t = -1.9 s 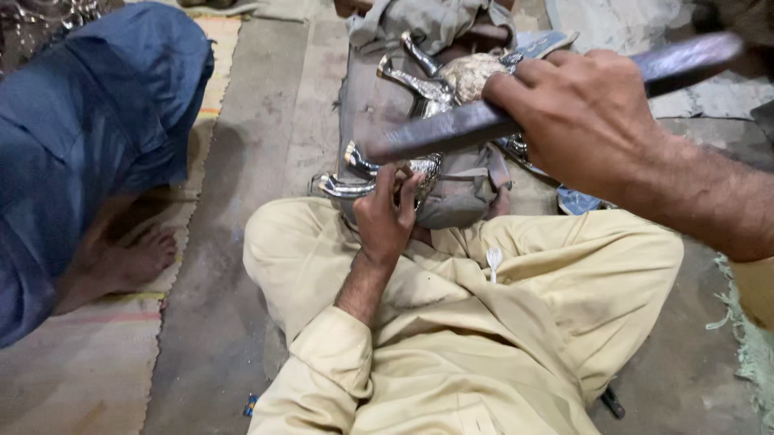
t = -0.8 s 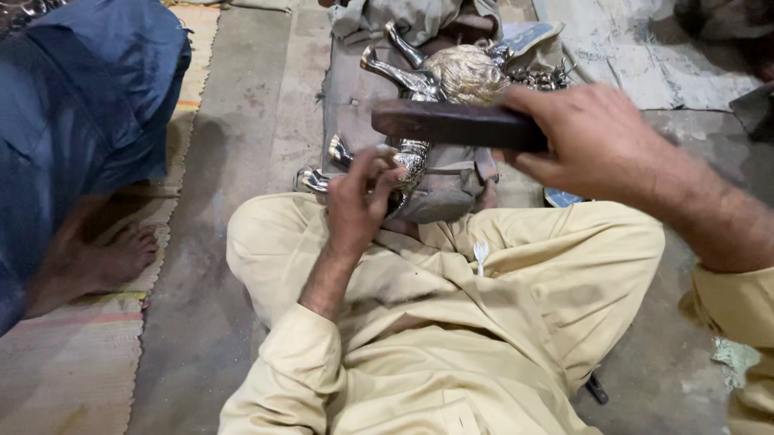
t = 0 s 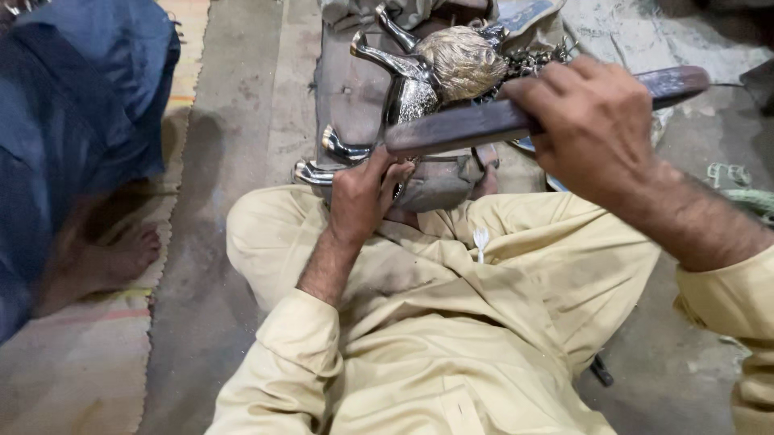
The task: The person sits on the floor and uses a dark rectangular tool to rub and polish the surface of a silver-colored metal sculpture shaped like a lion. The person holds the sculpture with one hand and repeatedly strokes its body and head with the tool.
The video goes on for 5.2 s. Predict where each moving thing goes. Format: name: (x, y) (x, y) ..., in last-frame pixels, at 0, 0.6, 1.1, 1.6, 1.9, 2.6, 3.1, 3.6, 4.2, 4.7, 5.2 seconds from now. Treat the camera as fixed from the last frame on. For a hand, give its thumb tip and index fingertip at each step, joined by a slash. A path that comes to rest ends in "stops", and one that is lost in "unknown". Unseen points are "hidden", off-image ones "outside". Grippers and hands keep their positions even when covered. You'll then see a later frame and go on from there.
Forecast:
dark wooden bar: (547, 111) (551, 124) (530, 121) (554, 126) (538, 130) (529, 116) (532, 133) (513, 139) (517, 103) (509, 106) (528, 99)
small chisel: (397, 163) (404, 159) (409, 160) (405, 151) (411, 154) (404, 155) (403, 157) (405, 157) (391, 148) (397, 156) (397, 156)
right hand: (511, 113)/(519, 90) (535, 128)/(526, 103) (530, 130)/(533, 101) (530, 133)/(531, 110) (533, 142)/(526, 112) (528, 131)/(522, 97) (529, 143)/(516, 114) (516, 147)/(512, 123) (519, 126)/(519, 90) (531, 130)/(518, 89) (510, 126)/(531, 101)

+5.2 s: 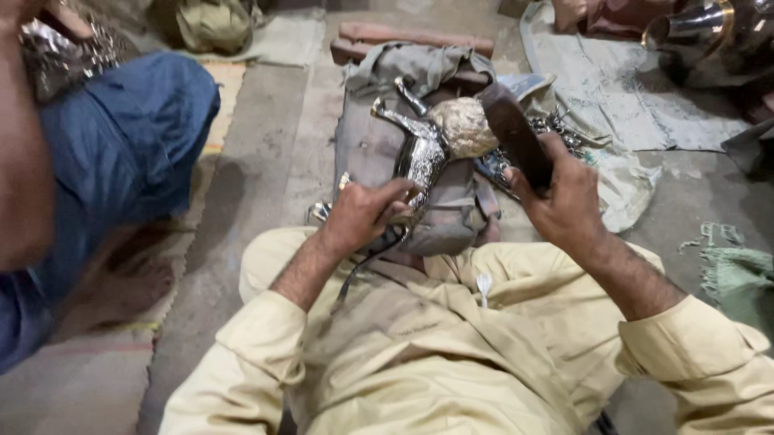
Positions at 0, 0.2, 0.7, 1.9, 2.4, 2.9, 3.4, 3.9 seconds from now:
dark wooden bar: (527, 147) (530, 157) (513, 178) (527, 170) (519, 174) (517, 168) (525, 161) (501, 187)
left hand: (411, 204)/(413, 181) (413, 206)/(416, 181) (404, 203)/(419, 187) (406, 200)/(404, 177) (403, 200)/(407, 178) (403, 205)/(413, 180) (401, 208)/(413, 183) (395, 211)/(417, 190)
right hand: (512, 170)/(530, 149) (515, 173)/(530, 150) (523, 189)/(520, 163) (524, 183)/(514, 156) (525, 193)/(511, 161) (507, 180)/(514, 154) (506, 182)/(522, 162) (513, 202)/(509, 179)

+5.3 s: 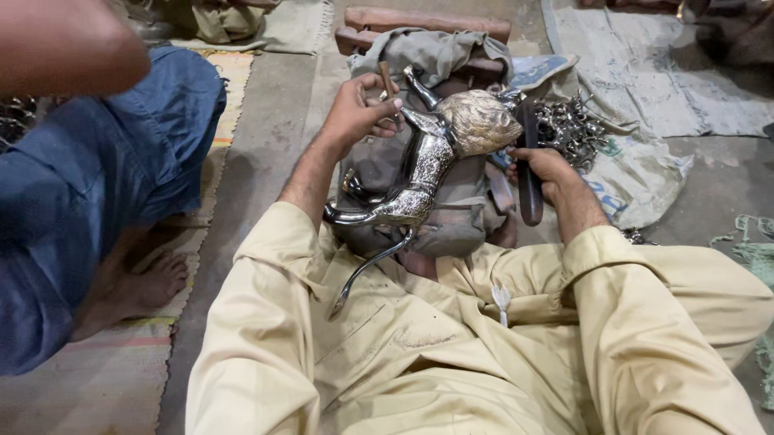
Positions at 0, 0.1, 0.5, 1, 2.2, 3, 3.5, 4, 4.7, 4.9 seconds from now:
dark wooden bar: (528, 163) (529, 165) (567, 159) (502, 184) (491, 180) (510, 168) (495, 194) (488, 198) (489, 186) (483, 185)
silver lion sculpture: (427, 163) (426, 167) (411, 179) stops
small chisel: (389, 89) (387, 91) (383, 151) (392, 214) (391, 226) (390, 222) (390, 222) (395, 222) (388, 223) (387, 227)
left hand: (399, 104)/(395, 91) (398, 105)/(394, 95) (389, 177)/(388, 153) (395, 228)/(389, 209) (374, 245)/(389, 216) (372, 239)/(389, 211) (373, 243)/(392, 211) (371, 243)/(397, 210) (366, 242)/(388, 212) (367, 244)/(386, 218)
right hand: (512, 152)/(511, 159) (511, 152)/(510, 159) (551, 145)/(549, 148) (495, 213)/(490, 188) (497, 192)/(476, 163) (493, 189)/(497, 163) (496, 201)/(484, 172) (490, 211)/(486, 180) (486, 200)/(486, 170) (488, 194)/(476, 162)

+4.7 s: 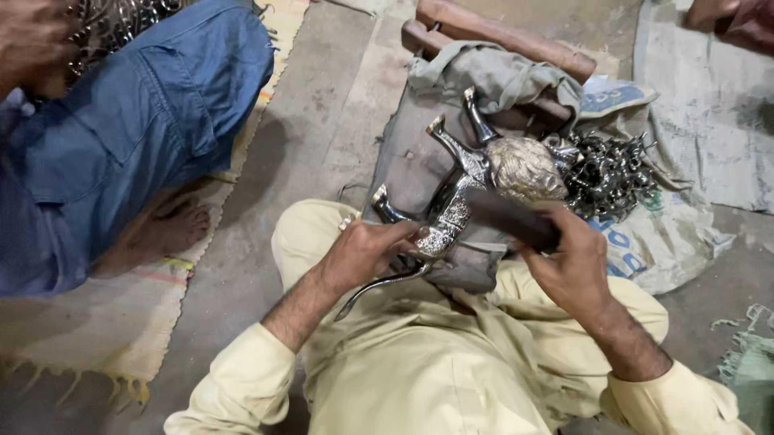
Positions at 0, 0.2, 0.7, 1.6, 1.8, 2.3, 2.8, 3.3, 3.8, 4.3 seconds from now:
dark wooden bar: (530, 226) (524, 225) (552, 219) (544, 231) (569, 227) (532, 246) (509, 240) (499, 215) (488, 234) (467, 246)
small chisel: (417, 233) (414, 236) (424, 234) (427, 238) (427, 240) (426, 241) (369, 228) (388, 233) (331, 219) (332, 230)
left hand: (390, 244)/(420, 224) (390, 246)/(417, 228) (394, 246)/(422, 225) (401, 248)/(432, 232) (401, 251)/(431, 233) (393, 254)/(429, 237) (378, 242)/(376, 219) (388, 247)/(388, 224) (346, 230)/(338, 211) (346, 244)/(335, 224)
right hand: (522, 239)/(532, 208) (526, 234)/(525, 201) (528, 232)/(526, 202) (536, 244)/(533, 218) (537, 237)/(539, 215) (528, 252)/(532, 225) (496, 264)/(496, 241) (497, 229)/(486, 186) (484, 261)/(486, 223) (463, 280)/(461, 255)

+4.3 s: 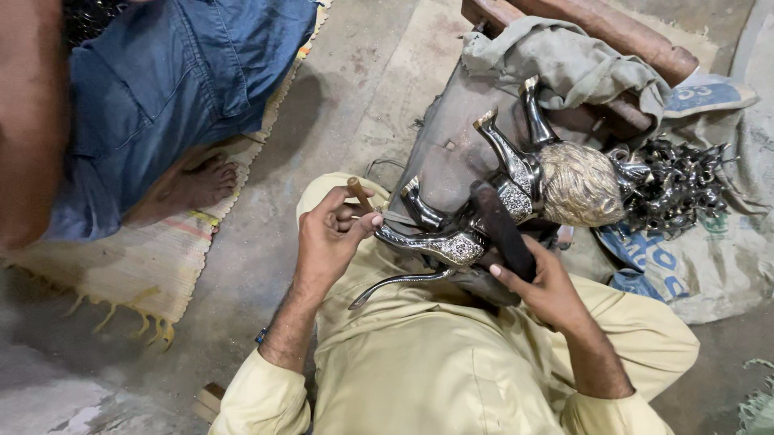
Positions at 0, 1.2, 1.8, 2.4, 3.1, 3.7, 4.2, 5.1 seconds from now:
dark wooden bar: (505, 237) (458, 129) (477, 140) (470, 154) (487, 133) (461, 129) (462, 115) (482, 127)
small chisel: (363, 201) (363, 199) (366, 210) (364, 206) (371, 210) (367, 210) (365, 206) (373, 215)
left hand: (376, 218)/(367, 194) (375, 213)/(361, 193) (378, 218)/(362, 201) (377, 218)/(361, 198) (384, 222)/(364, 214) (382, 218)/(366, 207) (379, 216)/(361, 202) (384, 223)/(367, 220)
right hand: (494, 273)/(497, 244) (464, 149)/(440, 124) (469, 159)/(448, 128) (472, 175)/(455, 142) (468, 146)/(439, 128) (466, 145)/(444, 117) (460, 138)/(444, 106) (465, 137)/(441, 128)

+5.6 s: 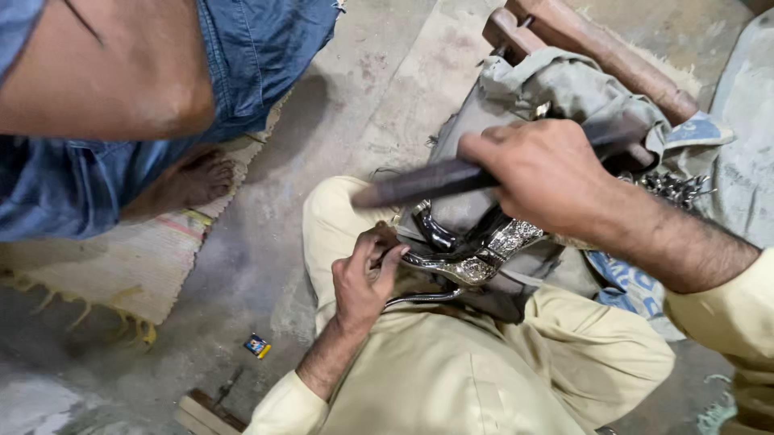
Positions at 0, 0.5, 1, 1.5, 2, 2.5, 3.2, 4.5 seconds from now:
dark wooden bar: (502, 163) (540, 153) (530, 153) (503, 156) (488, 154) (518, 168) (553, 146) (497, 165)
right hand: (501, 178)/(483, 154) (510, 164)/(485, 151) (504, 163)/(479, 146) (503, 170)/(482, 148) (492, 163)/(478, 140) (524, 189)/(488, 157) (508, 167)/(486, 153) (504, 176)/(487, 157)

